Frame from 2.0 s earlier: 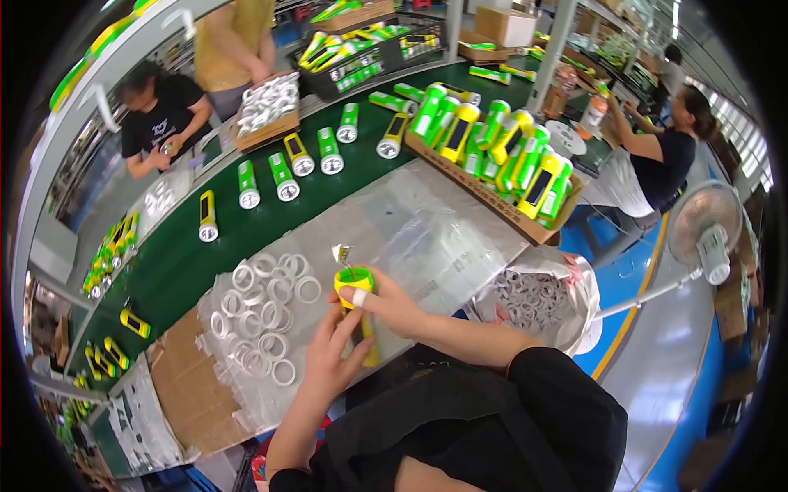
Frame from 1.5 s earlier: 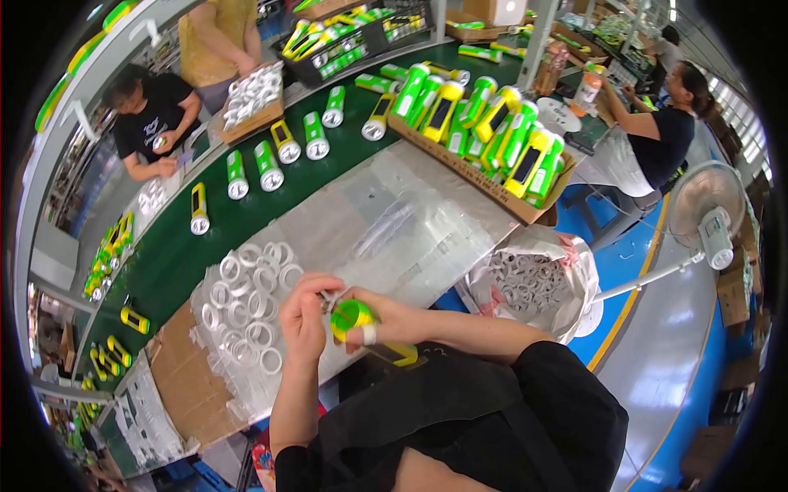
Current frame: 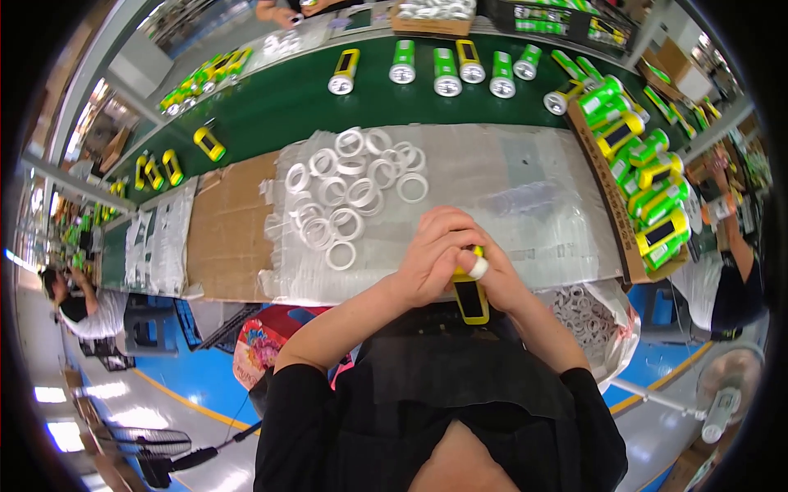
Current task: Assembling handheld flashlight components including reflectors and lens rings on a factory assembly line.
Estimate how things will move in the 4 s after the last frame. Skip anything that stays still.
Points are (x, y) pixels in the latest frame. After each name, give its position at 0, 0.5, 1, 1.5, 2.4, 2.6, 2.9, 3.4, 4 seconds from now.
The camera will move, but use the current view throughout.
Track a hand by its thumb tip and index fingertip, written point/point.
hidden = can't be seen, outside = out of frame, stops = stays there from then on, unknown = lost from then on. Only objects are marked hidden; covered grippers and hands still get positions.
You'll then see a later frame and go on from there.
green and yellow flashlight: (469, 285) (483, 235) (457, 219) (461, 221) (482, 228) (476, 227) (469, 232) (463, 234) (451, 224)
white plastic lens ring: (412, 187) (425, 183) (442, 178) (455, 183) (508, 197) (497, 203) (489, 201) (482, 199) (463, 186)
left hand: (462, 253)/(482, 238) (422, 197)/(437, 189) (453, 212)/(447, 184) (459, 221)/(460, 189) (506, 220)/(501, 181) (498, 224)/(494, 193) (490, 227)/(489, 195) (486, 221)/(483, 194) (467, 211)/(464, 180)
right hand: (458, 251)/(447, 224) (497, 203)/(487, 177) (460, 187)/(448, 160) (484, 180)/(467, 143) (516, 215)/(501, 176) (508, 219)/(489, 179) (500, 216)/(492, 180) (471, 219)/(497, 182) (465, 196)/(457, 146)

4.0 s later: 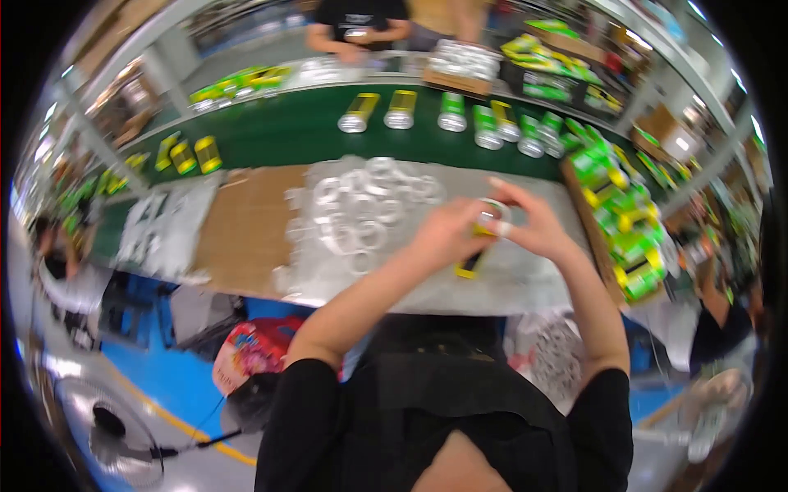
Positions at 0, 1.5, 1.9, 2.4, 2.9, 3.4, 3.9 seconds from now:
green and yellow flashlight: (477, 247) (483, 240) (469, 254) (466, 288) (468, 268) (474, 247) (477, 259)
white plastic lens ring: (492, 215) (474, 207) (464, 239) (468, 257) (466, 240) (461, 227) (466, 233)
left hand: (490, 239)/(493, 212) (496, 220)/(479, 187) (479, 272)/(471, 187) (486, 281)/(492, 256) (487, 254)/(486, 231) (484, 226)/(470, 208) (493, 248)/(486, 225)
right hand: (493, 224)/(491, 184) (464, 243)/(468, 242) (446, 263)/(459, 243) (445, 320)/(447, 317) (442, 288)/(449, 262) (461, 254)/(480, 240) (470, 275)/(479, 250)

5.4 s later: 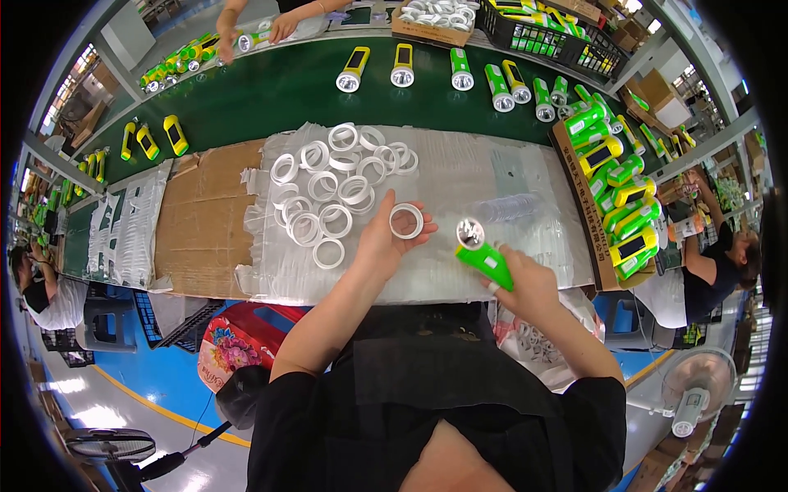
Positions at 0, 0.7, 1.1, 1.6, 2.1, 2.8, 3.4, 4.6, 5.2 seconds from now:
green and yellow flashlight: (485, 261) (473, 251) (473, 262) (463, 254) (448, 252) (450, 252) (436, 256) (410, 257) (432, 323)
white plastic lens ring: (405, 220) (416, 233) (419, 234) (409, 227) (408, 223) (409, 224) hidden (390, 211) (400, 269)
left hand: (390, 188)/(420, 204) (392, 200)/(428, 214) (416, 208)/(433, 211) (411, 210)/(425, 207) (393, 204)/(417, 207) (392, 200)/(416, 203) (408, 226)/(427, 217) (411, 210)/(422, 201) (391, 279)/(431, 272)
right hand: (490, 283)/(500, 246) (453, 265)/(476, 226) (446, 265)/(461, 248) (453, 265)/(456, 240) (445, 272)/(452, 255) (448, 273)/(457, 260) (426, 272)/(444, 244) (399, 285)/(405, 262) (469, 339)/(427, 357)

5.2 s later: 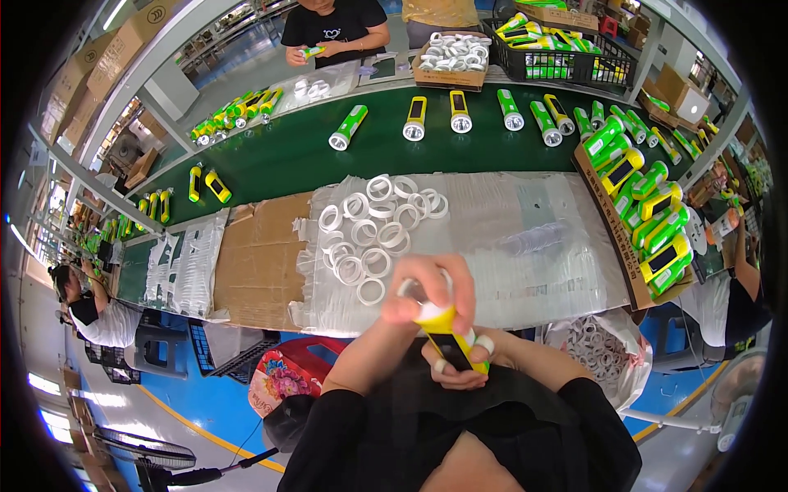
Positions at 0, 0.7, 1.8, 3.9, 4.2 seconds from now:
green and yellow flashlight: (448, 338) (444, 257) (462, 253) (418, 129) (418, 129)
green and yellow flashlight: (195, 183) (195, 183) (195, 183) (236, 173) (253, 176)
green and yellow flashlight: (217, 187) (217, 187) (217, 187) (228, 174) (259, 172)
white plastic lens ring: (426, 295) (423, 215) (453, 250) (416, 145) (416, 145)
left hand: (407, 298)/(441, 292) (392, 195)/(431, 184) (480, 282)/(461, 216) (232, 189)/(233, 202) (263, 208)/(285, 211)
right hand: (483, 354)/(449, 373) (455, 269)/(448, 263) (454, 272)/(466, 236) (406, 165)/(394, 150) (346, 181)/(342, 168)

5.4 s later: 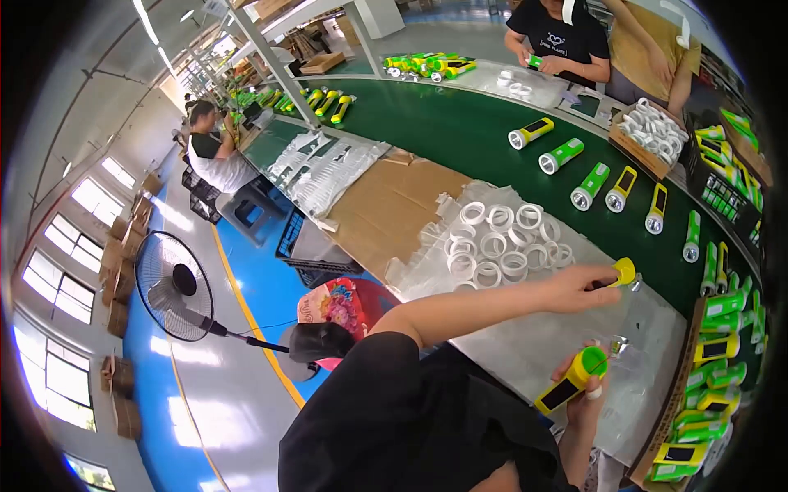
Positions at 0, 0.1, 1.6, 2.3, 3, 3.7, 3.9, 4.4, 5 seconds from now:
green and yellow flashlight: (571, 381) (583, 375) (605, 387) (610, 430) (586, 383) (541, 346) (562, 322) (556, 307) (553, 310)
white plastic lens ring: hidden hidden hidden hidden hidden hidden hidden (533, 240) (562, 281)
left hand: (616, 297)/(614, 285) (619, 300)/(626, 300) (582, 415)/(625, 366) (575, 352)/(601, 317) (573, 356)/(599, 342) (542, 328)/(564, 320) (563, 278)/(579, 245) (542, 249)/(543, 236) (542, 300)/(562, 281)
right hand: (597, 376)/(587, 339) (598, 373)/(583, 336) (573, 380)/(585, 348) (605, 420)/(600, 390) (575, 369)/(580, 343) (544, 329)/(549, 309) (571, 316)/(572, 291) (560, 287)/(566, 269) (563, 292)/(576, 262)

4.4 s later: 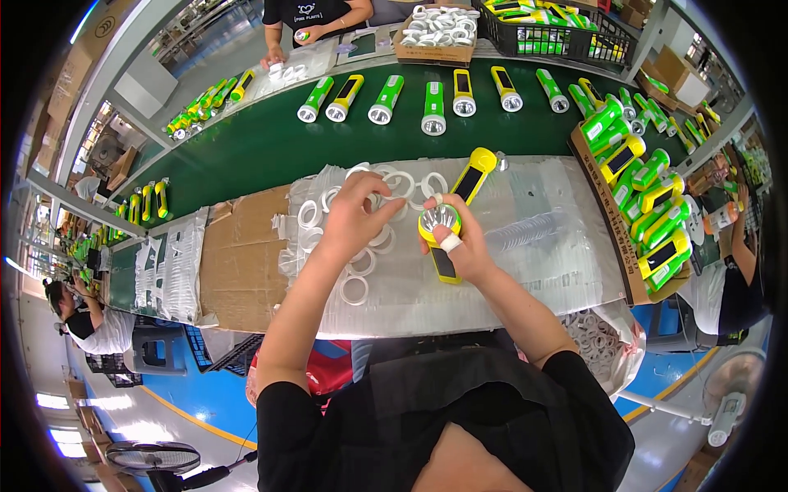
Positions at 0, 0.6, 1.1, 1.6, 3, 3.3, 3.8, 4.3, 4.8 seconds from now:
green and yellow flashlight: (443, 247) (444, 250) (457, 253) (461, 260) (459, 253) (445, 256) (399, 193) (414, 84) (414, 84)
green and yellow flashlight: (472, 178) (472, 178) (472, 178) (472, 178) (472, 178) (472, 178) (472, 178) (472, 178) (475, 216)
white plastic lens ring: (380, 200) (431, 219) (468, 220) (468, 220) (468, 212) (439, 226) (362, 162) (405, 101) (405, 101)
left hand: (394, 203)/(387, 191) (426, 251)/(431, 220) (474, 252)/(464, 216) (478, 248)/(468, 223) (475, 238)/(466, 213) (464, 244)/(447, 219) (375, 146)/(382, 136) (478, 168)/(466, 134) (485, 222)/(484, 166)
right hand: (435, 226)/(429, 204) (440, 228)/(434, 193) (482, 236)/(463, 205) (472, 242)/(488, 213) (457, 238)/(484, 204) (419, 280)/(443, 240) (437, 210)/(452, 189) (502, 241)/(499, 225) (508, 187)/(492, 187)

